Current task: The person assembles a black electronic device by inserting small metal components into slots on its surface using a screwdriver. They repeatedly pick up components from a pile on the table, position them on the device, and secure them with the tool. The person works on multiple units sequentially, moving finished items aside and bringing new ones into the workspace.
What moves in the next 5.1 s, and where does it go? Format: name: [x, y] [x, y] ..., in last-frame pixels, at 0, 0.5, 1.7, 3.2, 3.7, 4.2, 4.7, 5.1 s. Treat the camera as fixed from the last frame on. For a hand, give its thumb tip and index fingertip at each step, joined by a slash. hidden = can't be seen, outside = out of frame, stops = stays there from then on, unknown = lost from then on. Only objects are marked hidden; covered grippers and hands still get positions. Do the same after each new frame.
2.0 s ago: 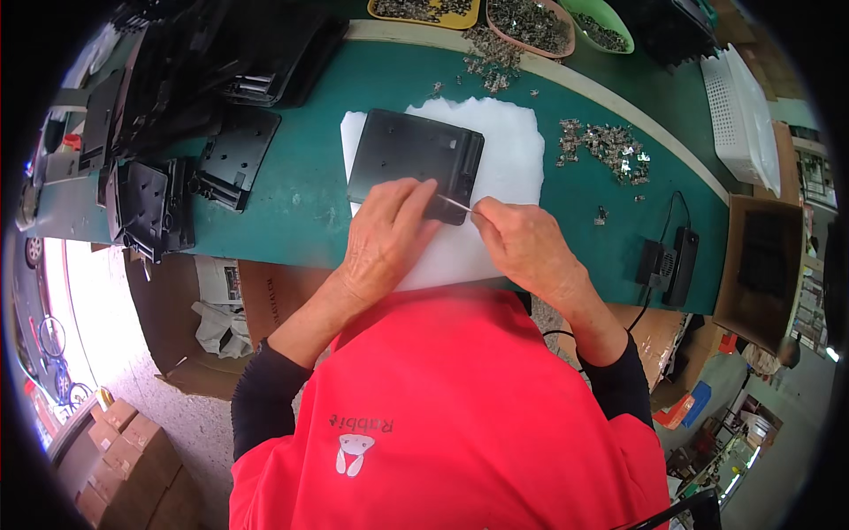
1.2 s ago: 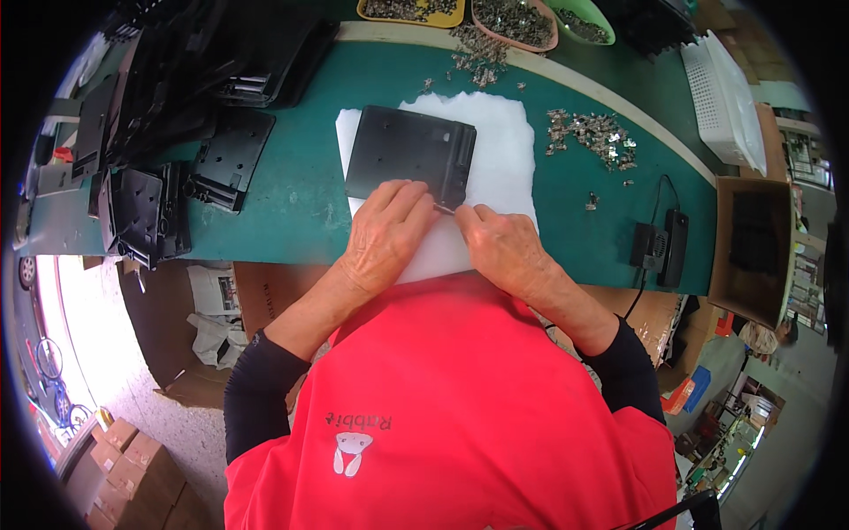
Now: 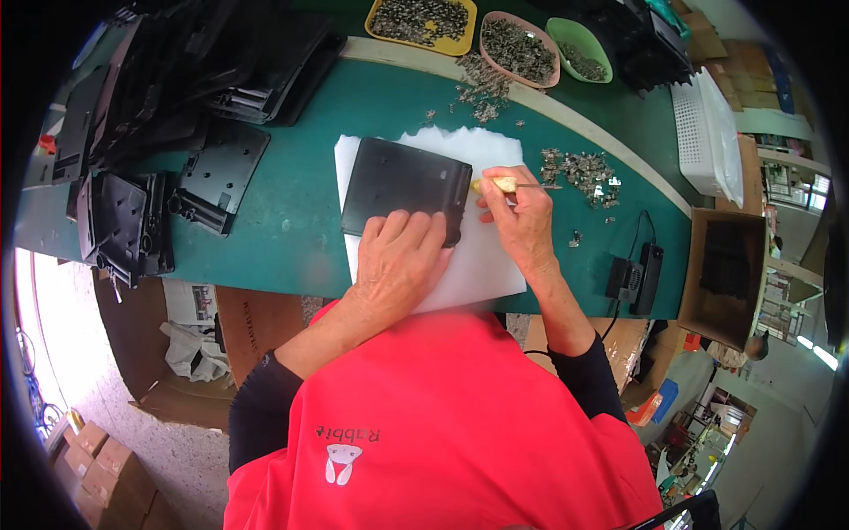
black plastic device panel: [407, 187] [408, 185] [479, 175] [619, 121] [622, 128] stops
black plastic device panel: [220, 176] [220, 176] [220, 176] [305, 189] [475, 229] [472, 221] stops
yellow-handled screwdriver: [512, 184] [498, 134] [553, 223] [646, 148] [581, 171] [531, 118] [540, 119] [579, 163]
left hand: [438, 251]/[445, 213] [444, 245]/[455, 205] [486, 260]/[513, 233] [295, 267]/[288, 256] [426, 277]/[439, 262] [426, 263]/[440, 241] [428, 258]/[438, 237] [432, 218]/[427, 183]
right hand: [488, 181]/[488, 172] [469, 142]/[475, 139] [513, 218]/[512, 200] [632, 143]/[631, 137] [569, 173]/[568, 170] [519, 124]/[520, 118] [521, 119]/[524, 120] [542, 168]/[547, 167]

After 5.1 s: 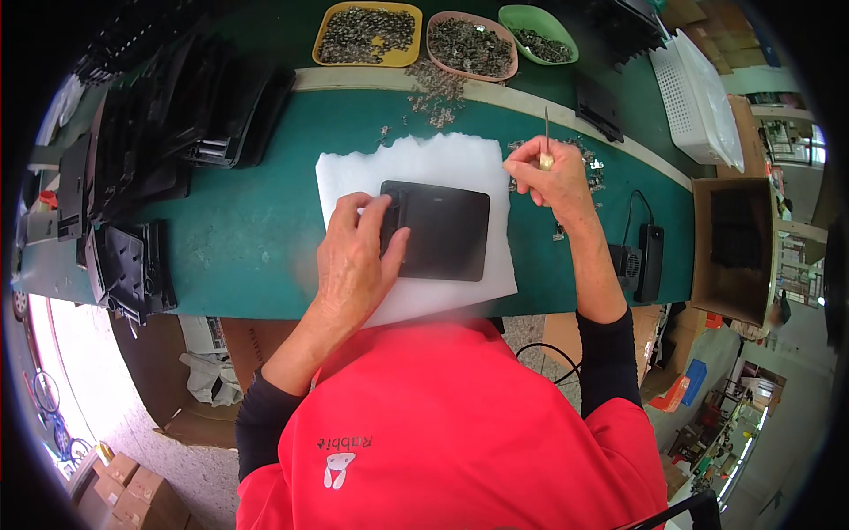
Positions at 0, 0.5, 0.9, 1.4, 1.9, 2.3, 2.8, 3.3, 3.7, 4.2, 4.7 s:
black plastic device panel: [434, 231] [441, 222] [422, 224] [420, 221] [385, 226] [387, 228] [388, 228] [388, 227] [388, 229] [396, 237] [398, 237]
yellow-handled screwdriver: [547, 151] [580, 174] [558, 187] [500, 170] [478, 181] [469, 183] [458, 187] [448, 190] [425, 205] [437, 188] [421, 195]
small metal clip: hidden hidden [515, 188] [445, 188] [428, 182] [416, 182] [412, 183] hidden hidden hidden hidden
left hand: [399, 232]/[388, 199] [406, 210]/[379, 175] [354, 246]/[379, 210] [388, 223]/[369, 188] [378, 171]/[368, 142] [379, 178]/[365, 164] [379, 179]/[365, 166] [378, 179]/[364, 166] [377, 180]/[365, 155] [380, 191]/[368, 168] [386, 196]/[365, 170]
right hand: [507, 163]/[514, 161] [541, 181]/[544, 180] [524, 181]/[523, 181] [454, 190]/[455, 184] [439, 183]/[439, 176] [445, 192]/[429, 189] [443, 187]/[433, 189] [437, 180]/[426, 180] [437, 187]/[423, 183] [463, 212]/[444, 184] [456, 221]/[424, 189]

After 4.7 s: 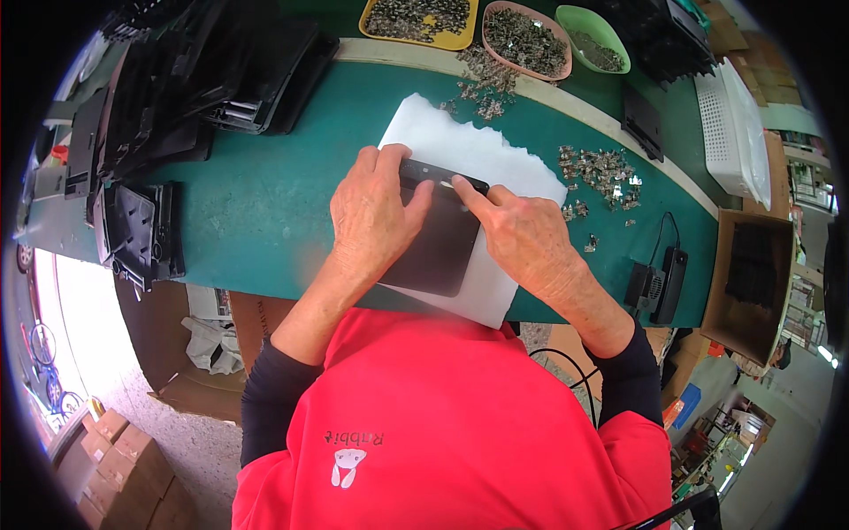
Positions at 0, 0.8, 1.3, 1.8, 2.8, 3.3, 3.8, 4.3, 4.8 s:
black plastic device panel: [431, 229] [419, 245] [435, 222] [466, 241] [470, 248] [467, 248] [465, 248] [466, 248] [469, 241]
yellow-handled screwdriver: [459, 188] [553, 197] [597, 204] [594, 201] [504, 189] [483, 180] [461, 178] [452, 174] [496, 153]
small metal clip: hidden hidden hidden hidden [462, 204] [462, 183] hidden hidden hidden
left hand: [423, 184]/[404, 154] [417, 182]/[413, 159] [405, 188]/[387, 174] [419, 230]/[414, 181] [451, 205]/[451, 205] [444, 225]/[425, 196] [446, 225]/[427, 198] [445, 225]/[428, 199] [438, 213]/[419, 196]
right hand: [492, 220]/[463, 182] [447, 205]/[449, 205] [586, 196]/[583, 195] [575, 198]/[571, 195] [482, 206]/[478, 207] [476, 189]/[476, 179] [464, 186]/[470, 184] [457, 185]/[467, 180] [470, 171]/[474, 164]

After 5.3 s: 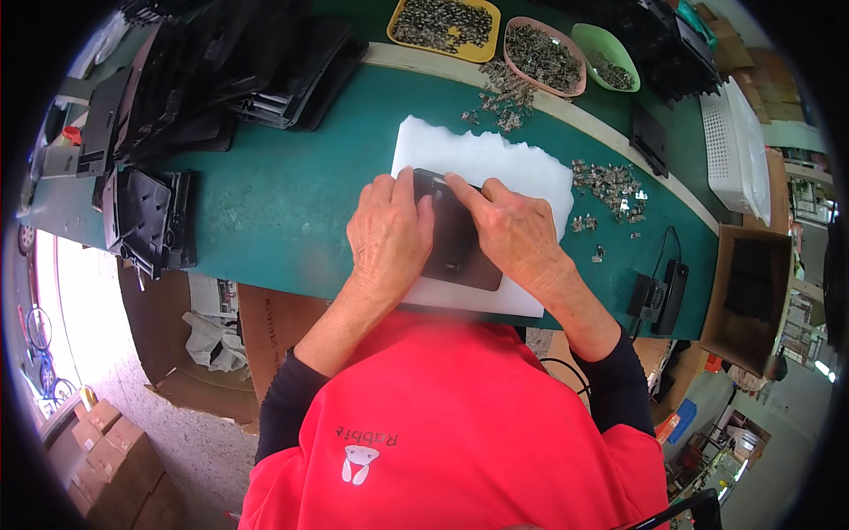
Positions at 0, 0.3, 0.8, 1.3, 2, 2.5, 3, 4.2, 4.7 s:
yellow-handled screwdriver: [448, 184] [447, 186] [446, 177] [440, 179] [445, 178] [449, 178] [446, 178] [528, 146] [502, 179]
left hand: [424, 201]/[408, 173] [427, 203]/[413, 175] [424, 193]/[409, 181] [425, 192]/[409, 178] [450, 183]/[421, 190] [431, 191]/[412, 176] [431, 194]/[413, 177] [489, 195]/[496, 182] [439, 41]/[427, 32]
right hand: [483, 213]/[456, 177] [482, 218]/[458, 183] [482, 205]/[455, 170] [475, 207]/[449, 173] [458, 218]/[451, 205] [483, 210]/[465, 171] [478, 211]/[465, 172] [523, 161]/[520, 162] [492, 183]/[487, 183]

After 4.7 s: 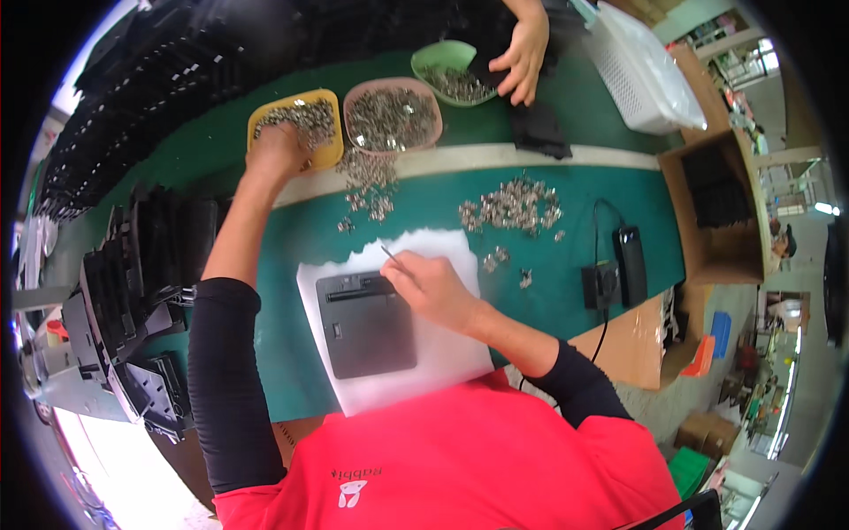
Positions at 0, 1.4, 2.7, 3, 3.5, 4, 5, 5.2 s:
yellow-handled screwdriver: [397, 262] [574, 166] [401, 219] [400, 222] [387, 192] [363, 282] [377, 281] [362, 299]
small metal spring contact: hidden hidden hidden hidden [322, 195] [329, 296] hidden hidden
left hand: [301, 147]/[289, 143] [295, 144]/[289, 142] [293, 141]/[288, 141] [294, 141]/[292, 135] [312, 193]/[320, 194] [323, 303]/[333, 304] [318, 305]/[316, 302] [312, 310]/[310, 311]
right hand: [388, 273]/[387, 271] [560, 139]/[563, 145] [384, 231]/[386, 223] [382, 234]/[384, 227] [370, 215]/[366, 218] [339, 300]/[339, 289] [376, 291]/[382, 274] [369, 304]/[372, 289]

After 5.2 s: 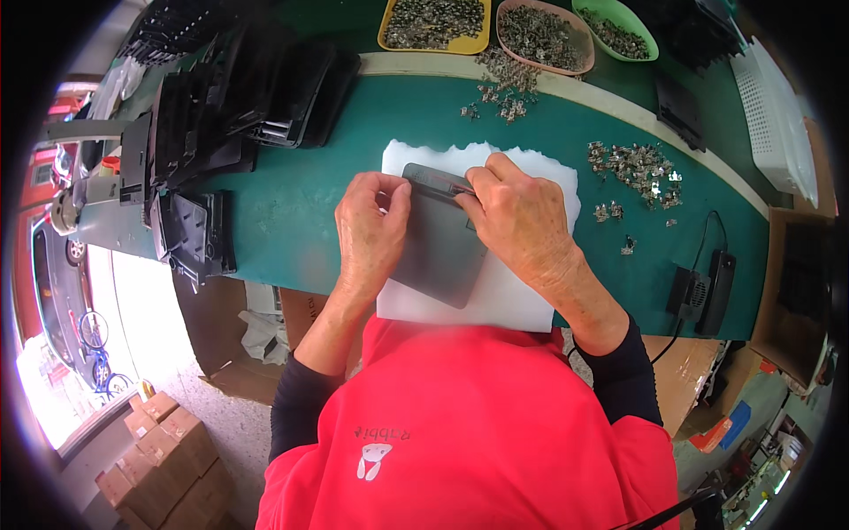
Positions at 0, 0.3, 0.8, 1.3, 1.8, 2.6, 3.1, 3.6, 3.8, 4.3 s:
black plastic device panel: [440, 235] [437, 241] [442, 243] [446, 242] [448, 239] [452, 237] [454, 237] [456, 240] [459, 239] [417, 194]
yellow-handled screwdriver: [463, 191] [449, 199] [456, 204] [471, 204] [471, 199] [441, 195] [438, 194] [488, 183] [510, 179] [571, 169]
left hand: [404, 184]/[400, 186] [407, 187]/[397, 188] [412, 193]/[405, 195] [414, 203]/[412, 190] [427, 227]/[425, 190] [436, 221]/[412, 180] [436, 222]/[413, 180] [439, 224]/[418, 184] [434, 216]/[416, 179] [460, 248]/[475, 225]
right hand: [468, 200]/[478, 185] [468, 201]/[480, 205] [474, 207]/[484, 208] [472, 213]/[479, 197] [480, 214]/[472, 186] [476, 225]/[455, 191] [480, 220]/[445, 189] [461, 228]/[443, 199] [448, 220]/[441, 212] [574, 185]/[564, 188]

